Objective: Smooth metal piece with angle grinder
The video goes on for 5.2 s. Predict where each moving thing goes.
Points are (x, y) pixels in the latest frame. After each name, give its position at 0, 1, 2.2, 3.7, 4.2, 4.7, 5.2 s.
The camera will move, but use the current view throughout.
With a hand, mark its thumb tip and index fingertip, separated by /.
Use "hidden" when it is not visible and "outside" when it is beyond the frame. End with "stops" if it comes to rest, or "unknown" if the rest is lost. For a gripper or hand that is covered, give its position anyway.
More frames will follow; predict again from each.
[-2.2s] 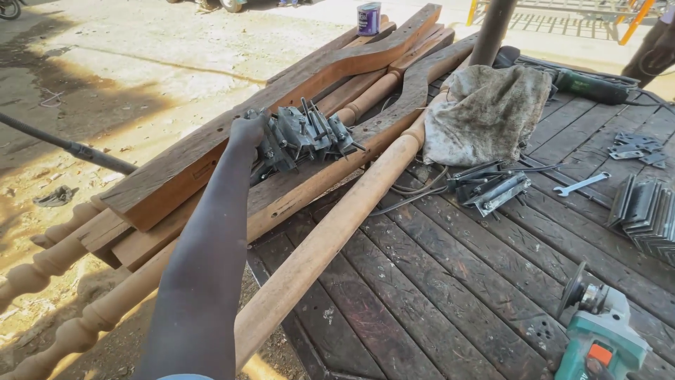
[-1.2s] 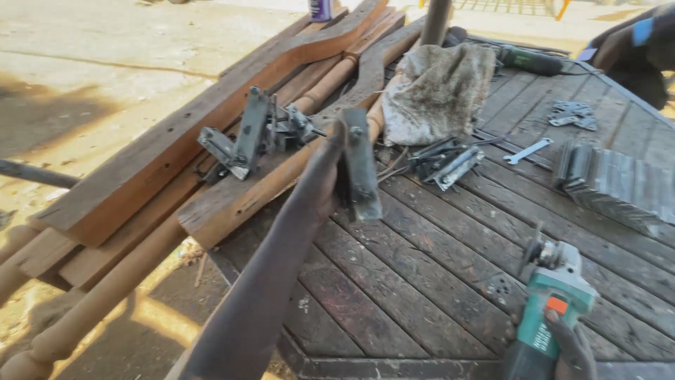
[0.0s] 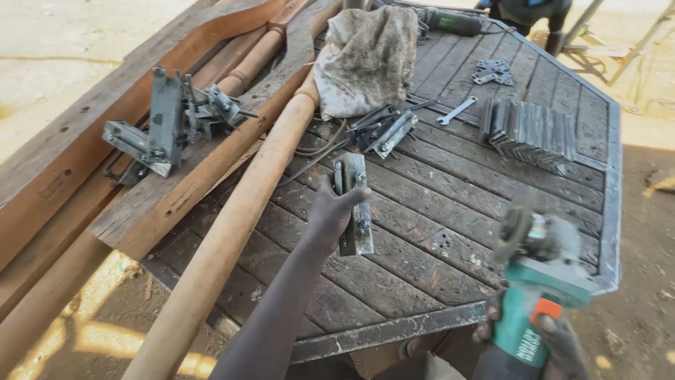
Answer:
teal angle grinder: (529, 311) (531, 308) (536, 327) (459, 236) (456, 237) (452, 240) (456, 234)
welded steel bracket with bolts: (353, 205) (362, 206) (376, 184) (382, 238) stops
left hand: (372, 191)/(351, 181) (360, 237)/(353, 205) (389, 201)/(374, 175) (381, 222)/(385, 230) (382, 221)/(385, 229) (381, 212)/(383, 223) (379, 204)/(380, 219)
right hand: (540, 319)/(500, 290) (546, 310)/(510, 283) (543, 326)/(517, 312) (435, 249)/(471, 235) (433, 247)/(469, 233) (435, 254)/(466, 239) (438, 251)/(471, 230)

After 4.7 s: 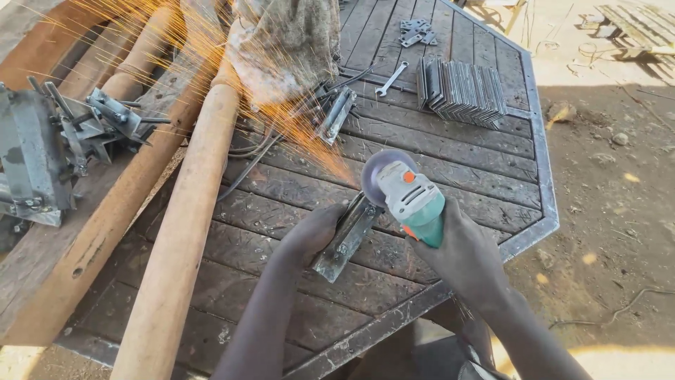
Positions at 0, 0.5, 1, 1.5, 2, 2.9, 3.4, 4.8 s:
teal angle grinder: (426, 225) (429, 218) (448, 216) (437, 216) (441, 213) (424, 289) (421, 301) (431, 311)
welded steel bracket with bolts: (347, 236) (348, 235) (346, 222) (352, 226) (346, 217) (328, 191) (331, 192) (347, 206)
left hand: (343, 205)/(346, 215) (338, 197)/(343, 212) (338, 189)/(343, 210) (348, 189)/(357, 205) (336, 184)/(350, 198) (301, 177)/(327, 171) (303, 177)/(333, 169) (326, 184)/(349, 183)
right hand: (413, 243)/(439, 221) (415, 240)/(441, 210) (418, 231)/(455, 208) (412, 225)/(447, 202) (414, 222)/(449, 200) (400, 314)/(411, 256) (398, 330)/(410, 261) (408, 336)/(409, 290)

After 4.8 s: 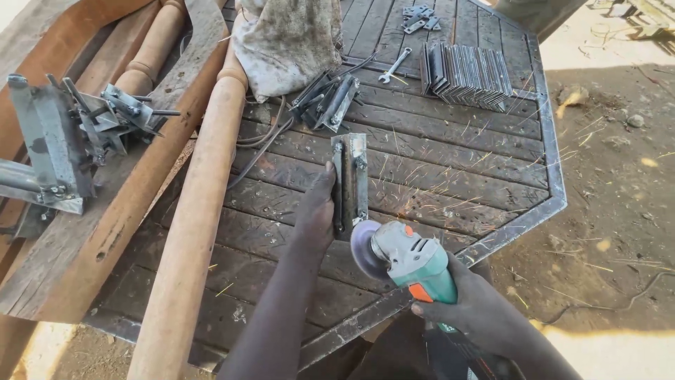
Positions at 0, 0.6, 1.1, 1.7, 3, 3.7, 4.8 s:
teal angle grinder: (433, 284) (437, 290) (436, 289) (435, 283) (453, 217) (436, 243) (410, 258)
welded steel bracket with bolts: (350, 186) (356, 189) (353, 188) (339, 178) (369, 218) (308, 178) (284, 175)
left hand: (329, 165)/(351, 165) (335, 168)/(357, 167) (332, 168)/(355, 168) (316, 166)/(340, 163) (360, 182)/(368, 200) (280, 158)/(300, 154) (256, 159)/(271, 155)
right hand: (412, 306)/(413, 265) (416, 313)/(413, 260) (415, 311)/(419, 258) (411, 301)/(431, 259) (424, 229)/(464, 205) (413, 249)/(419, 224) (403, 256)/(395, 241)

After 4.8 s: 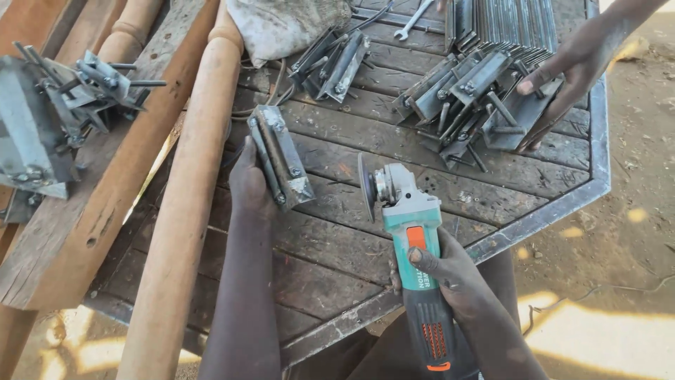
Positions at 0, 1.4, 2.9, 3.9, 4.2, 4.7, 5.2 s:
teal angle grinder: (418, 255) (420, 196) (409, 223) (422, 212) (426, 208) (426, 212) (428, 214)
welded steel bracket with bolts: (281, 157) (336, 193) (326, 180) (328, 187) (335, 196) stops
left hand: (248, 140)/(267, 134) (327, 154)/(338, 173) (320, 163)/(335, 161) (321, 147)/(339, 166) (332, 151)/(349, 172) stops
right hand: (409, 255)/(402, 234) (389, 213)/(421, 182) (385, 244)/(410, 200) (395, 233)/(427, 196) (401, 226)/(433, 190) (408, 231)/(440, 192) (402, 239)/(434, 191)

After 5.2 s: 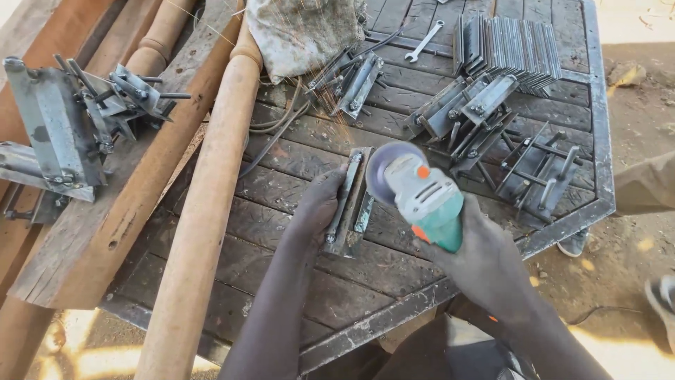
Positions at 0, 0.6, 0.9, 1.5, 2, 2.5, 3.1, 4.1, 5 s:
teal angle grinder: (442, 226) (471, 218) (494, 220) (496, 239) (484, 246) (503, 254) (483, 294) (494, 313) (493, 310)
welded steel bracket with bolts: (351, 203) (361, 196) (369, 198) (360, 189) (368, 209) (363, 217) (366, 241) (367, 234) (358, 264)
left hand: (345, 163)/(360, 183) (351, 167)/(369, 180) (383, 211)/(383, 188) (366, 194)/(360, 194) (358, 189)/(359, 212) (345, 194)/(343, 219) (361, 226)/(348, 235) (345, 213)/(348, 232) (354, 286)/(355, 219)
right hand: (417, 250)/(448, 204) (440, 234)/(473, 204) (464, 230)/(501, 199) (462, 246)/(494, 213) (452, 254)/(484, 235) (473, 263)/(495, 232) (458, 314)/(495, 290) (464, 321)/(476, 267) (488, 308)/(492, 278)

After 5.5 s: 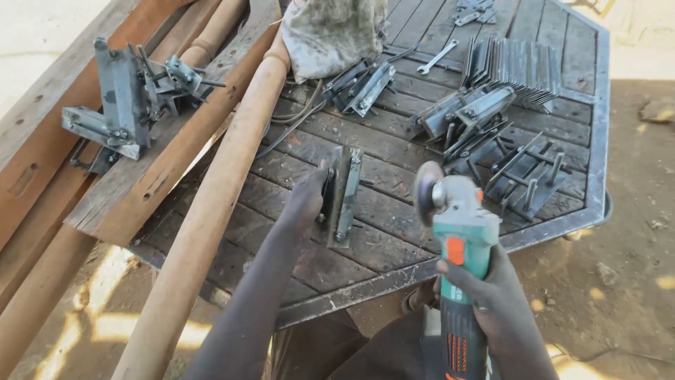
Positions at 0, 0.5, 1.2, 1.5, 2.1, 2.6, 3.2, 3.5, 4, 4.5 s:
teal angle grinder: (465, 266) (413, 263) (415, 254) (417, 250) (404, 248) (403, 249) (408, 249) (415, 256) (406, 258) (398, 259)
welded steel bracket with bolts: (342, 197) (348, 202) (346, 207) (346, 204) (342, 205) (344, 203) (340, 202) (319, 186) (313, 186) (313, 184)
left hand: (325, 162)/(341, 176) (340, 165)/(354, 176) (342, 171)/(355, 180) (340, 169)/(355, 179) (337, 172)/(352, 189) (331, 167)/(343, 175) (330, 171)/(347, 182) (295, 161)/(314, 161) (288, 161)/(305, 159) (287, 161)/(304, 161)
right hand: (441, 266)/(456, 235) (387, 267)/(407, 230) (389, 255)/(409, 223) (394, 257)/(403, 229) (384, 261)/(410, 226) (385, 272)/(413, 234) (393, 273)/(413, 233) (400, 275)/(426, 247) (396, 279)/(419, 245) (380, 278)/(406, 249)

